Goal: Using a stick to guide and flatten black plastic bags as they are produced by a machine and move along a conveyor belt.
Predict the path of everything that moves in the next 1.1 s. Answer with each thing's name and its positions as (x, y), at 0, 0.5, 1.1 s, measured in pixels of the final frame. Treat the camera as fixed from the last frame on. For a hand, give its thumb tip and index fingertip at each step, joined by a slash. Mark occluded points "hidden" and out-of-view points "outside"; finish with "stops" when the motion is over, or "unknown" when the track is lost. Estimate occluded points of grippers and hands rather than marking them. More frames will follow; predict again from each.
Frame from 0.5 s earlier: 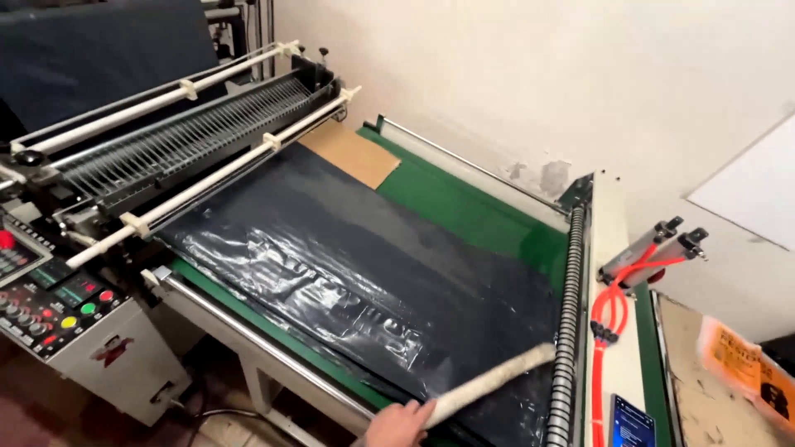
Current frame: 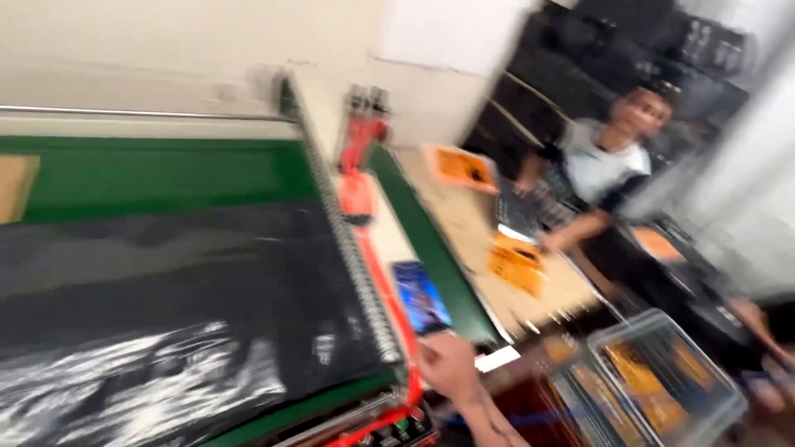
left hand: (63, 383)/(57, 356) (117, 400)/(107, 397) (305, 415)/(289, 385)

